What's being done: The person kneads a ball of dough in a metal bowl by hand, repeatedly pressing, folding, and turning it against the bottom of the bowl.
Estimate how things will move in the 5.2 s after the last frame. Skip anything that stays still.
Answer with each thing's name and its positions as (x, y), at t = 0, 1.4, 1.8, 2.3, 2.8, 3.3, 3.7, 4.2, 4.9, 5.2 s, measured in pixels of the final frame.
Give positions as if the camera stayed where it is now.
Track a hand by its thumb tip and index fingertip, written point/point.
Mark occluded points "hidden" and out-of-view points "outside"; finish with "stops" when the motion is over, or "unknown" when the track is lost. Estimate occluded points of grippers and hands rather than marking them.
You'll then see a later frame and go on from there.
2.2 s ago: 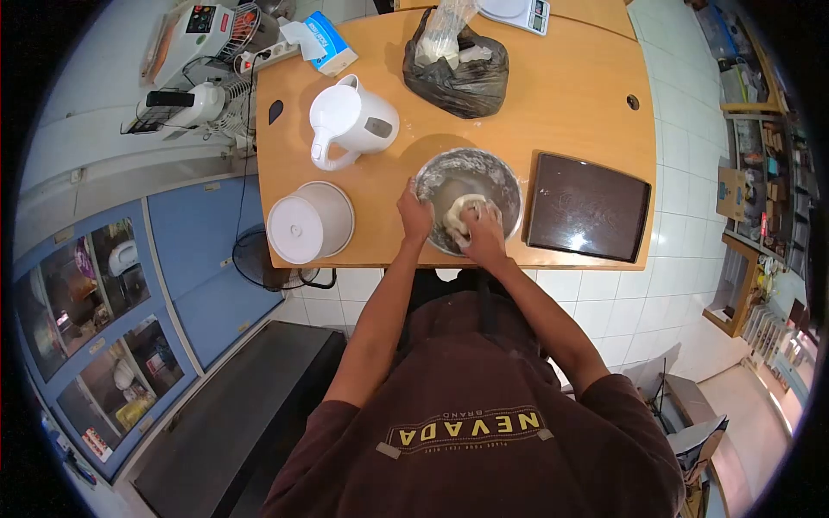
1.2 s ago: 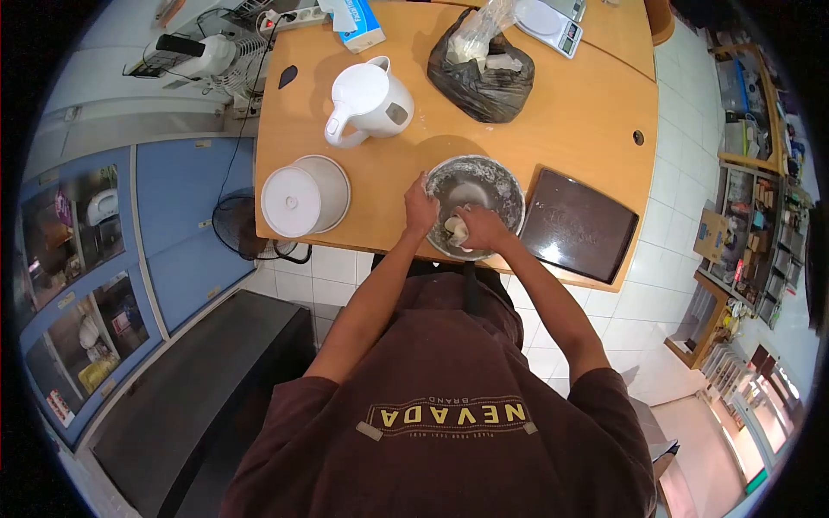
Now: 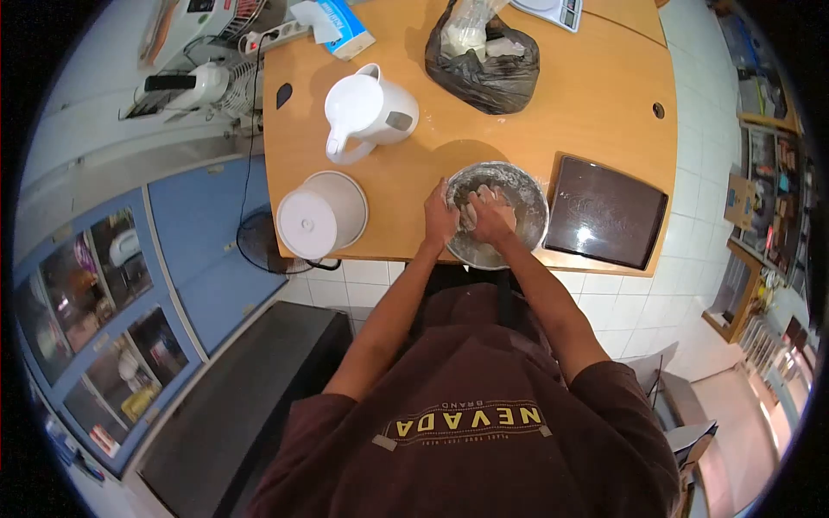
ball of dough: (479, 214) (475, 219) (473, 195) (492, 223) (484, 210) (484, 204) (490, 207) (488, 232) (491, 213) (492, 213)
left hand: (448, 203)/(445, 178) (447, 200)/(443, 174) (447, 199)/(441, 172) (448, 199)/(443, 175) (446, 218)/(441, 204) (456, 234)/(447, 226) (450, 225)/(440, 212) (449, 225)/(436, 205) (460, 254)/(465, 228) (452, 239)/(460, 226)
right hand: (464, 216)/(469, 195) (464, 223)/(473, 197) (466, 191)/(480, 179) (490, 223)/(495, 196) (475, 211)/(482, 194) (474, 197)/(487, 185) (487, 192)/(500, 184) (489, 243)/(490, 214) (490, 226)/(494, 187) (491, 227)/(497, 188)

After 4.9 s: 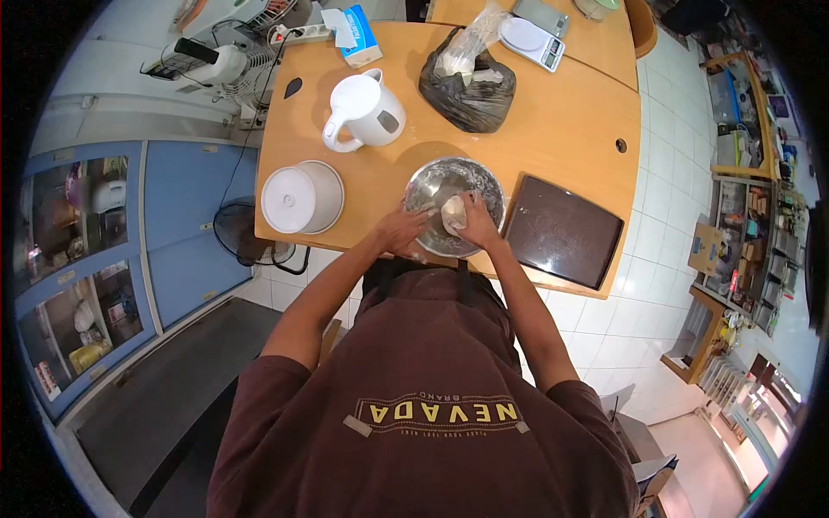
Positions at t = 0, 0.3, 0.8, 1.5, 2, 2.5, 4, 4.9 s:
ball of dough: (455, 214) (455, 214) (458, 222) (455, 192) (453, 221) (448, 210) (437, 203) (456, 214)
right hand: (452, 225)/(459, 191) (453, 227)/(462, 193) (458, 241)/(462, 206) (448, 187)/(471, 174) (452, 232)/(457, 202) (437, 209)/(444, 192) (431, 186)/(437, 182) (453, 214)/(469, 193)

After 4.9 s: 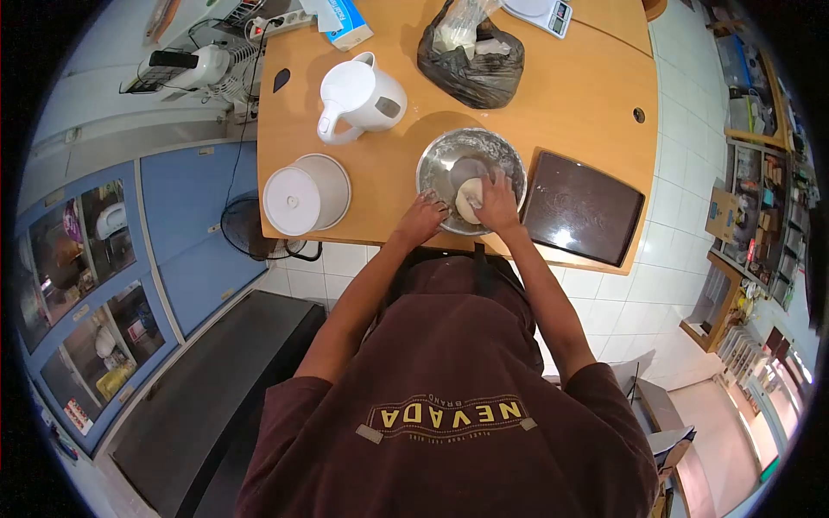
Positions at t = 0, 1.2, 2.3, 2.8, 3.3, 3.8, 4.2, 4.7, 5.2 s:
metal mixing bowl: (471, 181) (470, 182) (476, 187) (476, 188) (476, 192) (477, 194) (475, 193) (481, 196) (481, 198)
right hand: (468, 199)/(482, 175) (462, 163)/(472, 162) (454, 165)/(462, 163) (467, 195)/(472, 166) (461, 198)/(471, 178) (446, 189)/(451, 180) (449, 178)/(454, 168) (464, 175)/(475, 177) (465, 209)/(464, 190)

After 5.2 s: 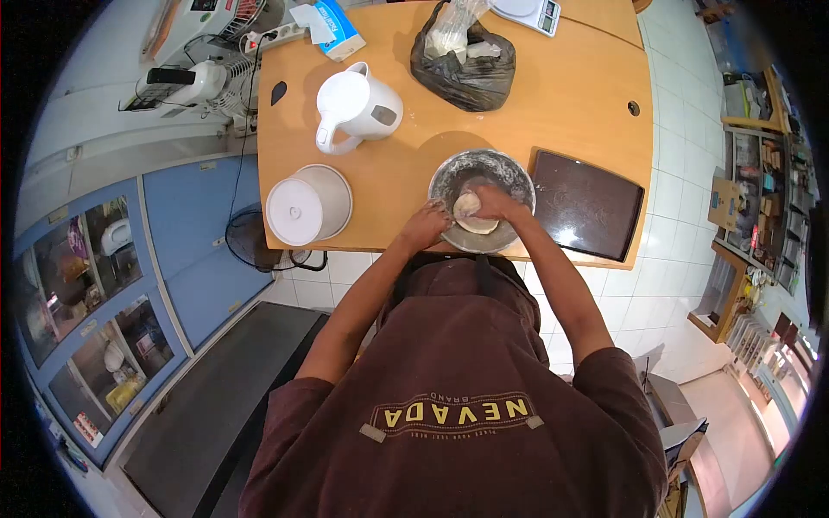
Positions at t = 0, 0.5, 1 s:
ball of dough: (474, 212) (472, 187) (470, 189)
right hand: (466, 213)/(464, 193) (472, 193)/(473, 163) (479, 194)/(464, 167)

